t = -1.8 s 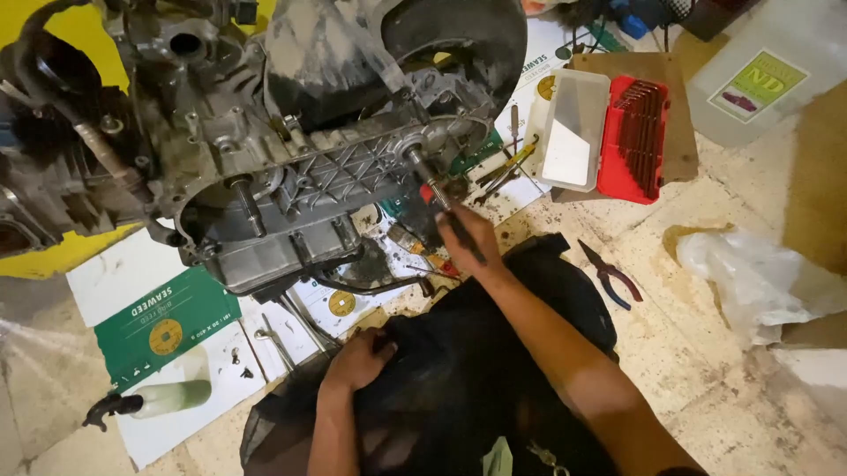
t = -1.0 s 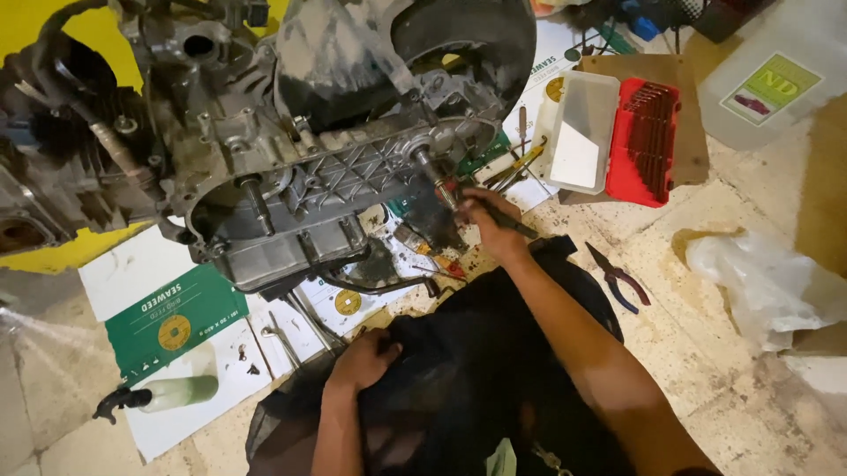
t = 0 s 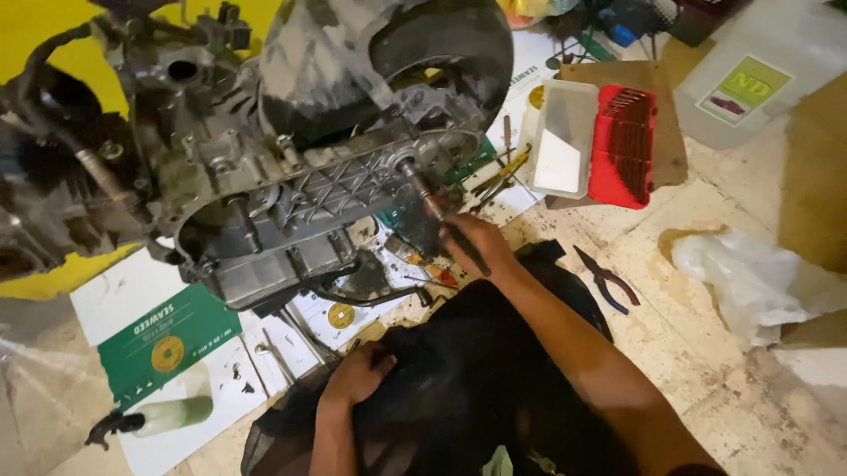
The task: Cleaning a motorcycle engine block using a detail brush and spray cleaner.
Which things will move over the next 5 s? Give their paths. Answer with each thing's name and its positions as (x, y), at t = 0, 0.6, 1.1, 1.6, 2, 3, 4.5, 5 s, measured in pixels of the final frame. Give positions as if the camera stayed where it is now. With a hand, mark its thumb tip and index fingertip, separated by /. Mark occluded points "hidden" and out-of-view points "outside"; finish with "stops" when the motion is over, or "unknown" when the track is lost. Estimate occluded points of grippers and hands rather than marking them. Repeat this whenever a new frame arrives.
black detail brush with red collar: (454, 231) (458, 228) (484, 194) (400, 243) (417, 233) (425, 210) (429, 163) (434, 169)
right hand: (446, 238)/(438, 221) (452, 233)/(448, 212) (468, 193)/(466, 175) (386, 239)/(385, 230) (405, 232)/(403, 216) (408, 215)/(403, 193) (401, 162)/(408, 155) (403, 167)/(405, 159)

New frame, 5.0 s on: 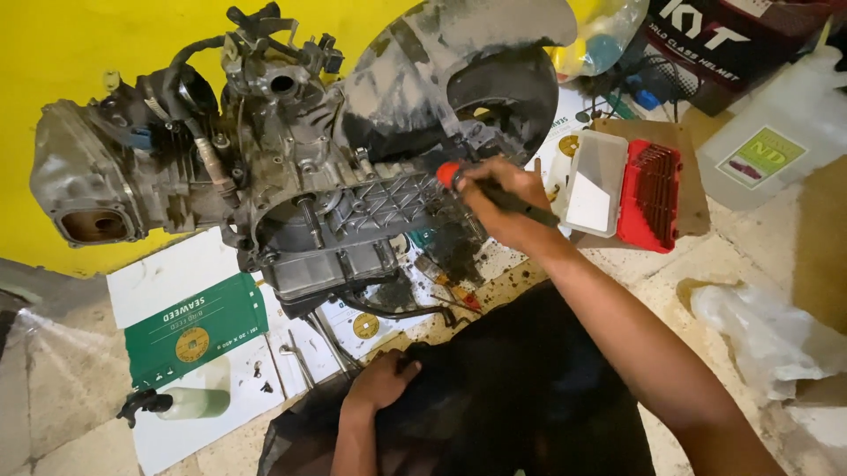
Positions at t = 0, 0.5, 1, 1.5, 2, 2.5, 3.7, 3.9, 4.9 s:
black detail brush with red collar: (491, 192) (489, 216) (498, 300) (531, 199) (486, 169) (481, 184) (473, 205) (462, 188) (436, 196)
left hand: (415, 366)/(401, 362) (415, 367)/(403, 364) (412, 366)/(402, 361) (412, 367)/(403, 364) (416, 356)/(408, 352) (417, 349)/(411, 348) stops
right hand: (464, 187)/(465, 180) (467, 213)/(468, 198) (477, 308)/(475, 289) (492, 204)/(493, 187) (460, 167)/(470, 154) (455, 183)/(453, 173) (448, 193)/(456, 185) (435, 179)/(439, 165) (406, 184)/(418, 184)

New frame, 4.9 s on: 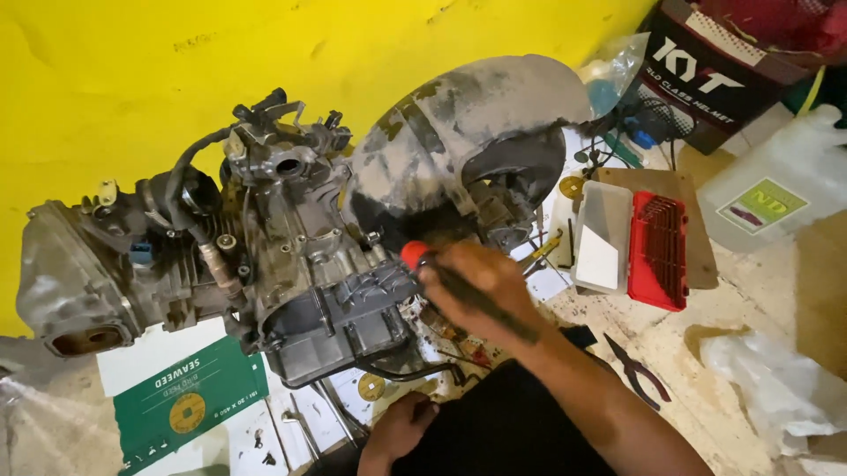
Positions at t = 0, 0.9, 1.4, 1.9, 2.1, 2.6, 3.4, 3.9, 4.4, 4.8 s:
black detail brush with red collar: (459, 286) (417, 301) (434, 297) (407, 306) (414, 304) (353, 276) (282, 163) (308, 176) (302, 171) (311, 140)
right hand: (428, 273)/(440, 273) (385, 297)/(395, 287) (400, 296)/(407, 287) (371, 290)/(380, 282) (379, 302)/(388, 287) (306, 296)/(333, 270) (261, 210)/(273, 197) (285, 194)/(288, 179) (276, 209)/(293, 204) (285, 173)/(293, 164)

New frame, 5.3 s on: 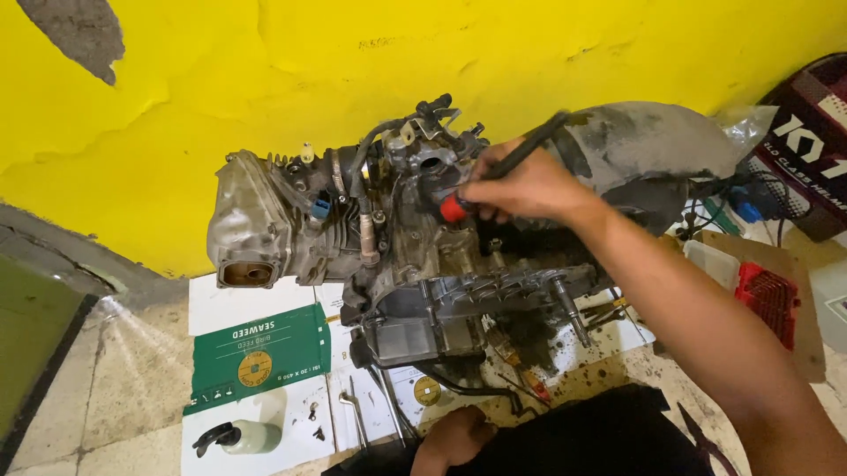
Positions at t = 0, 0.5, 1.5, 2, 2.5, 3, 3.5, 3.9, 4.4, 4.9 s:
black detail brush with red collar: (496, 172) (498, 162) (485, 187) (491, 189) (486, 187) (458, 152) (462, 163) (463, 159) (466, 173) (465, 163)
left hand: (490, 430)/(481, 432) (493, 432)/(482, 433) (472, 440)/(467, 435) (471, 446)/(465, 432) (473, 442)/(468, 438) (483, 437)/(475, 436) stops
right hand: (467, 197)/(474, 196) (468, 177)/(470, 176) (459, 199)/(463, 193) (470, 206)/(472, 202) (461, 205)/(466, 208) (441, 182)/(441, 175) (441, 187)/(447, 190) (439, 177)/(443, 179) (441, 188)/(432, 187) (441, 187)/(443, 184)

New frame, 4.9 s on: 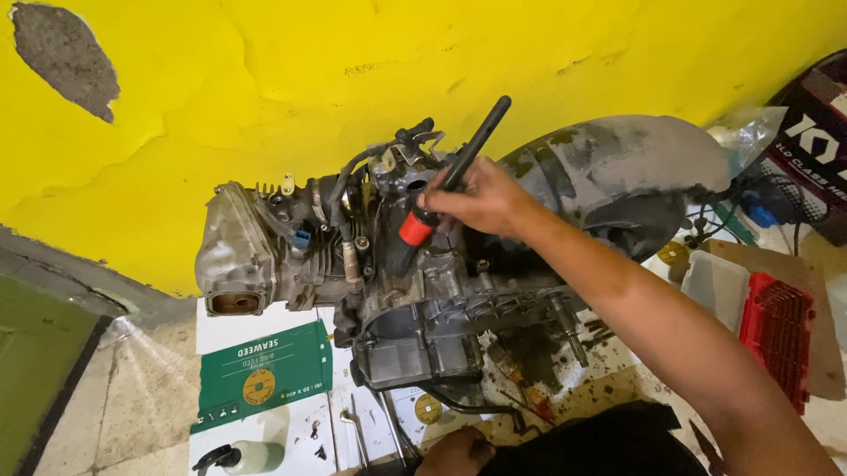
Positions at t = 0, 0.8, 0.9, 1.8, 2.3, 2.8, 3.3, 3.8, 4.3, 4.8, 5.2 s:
black detail brush with red collar: (449, 181) (425, 159) (421, 171) (464, 170) (464, 202) (446, 215) (441, 214) (483, 192) (481, 203) (472, 218) (468, 226)
right hand: (426, 206)/(429, 202) (409, 190)/(415, 179) (402, 194)/(408, 190) (444, 195)/(444, 195) (444, 208)/(442, 197) (418, 216)/(414, 200) (413, 222)/(409, 210) (459, 217)/(457, 213) (454, 212)/(450, 206) (448, 216)/(440, 214) (443, 230)/(438, 221)

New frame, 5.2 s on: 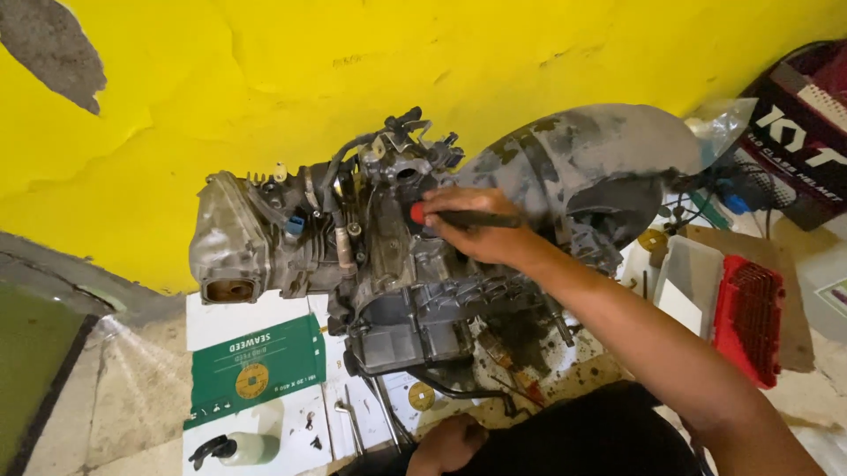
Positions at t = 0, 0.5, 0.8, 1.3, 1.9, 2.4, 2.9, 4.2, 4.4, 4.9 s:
black detail brush with red collar: (455, 217) (460, 208) (456, 210) (461, 206) (458, 208) (461, 204) (463, 201) (453, 167) (468, 159) (479, 168)
right hand: (431, 222)/(426, 212) (439, 208)/(435, 202) (436, 210)/(436, 205) (445, 210)/(443, 202) (442, 214)/(437, 201) (439, 215)/(440, 209) (440, 207)/(439, 205) (428, 189)/(452, 211) (450, 186)/(465, 197) (454, 185)/(464, 194)

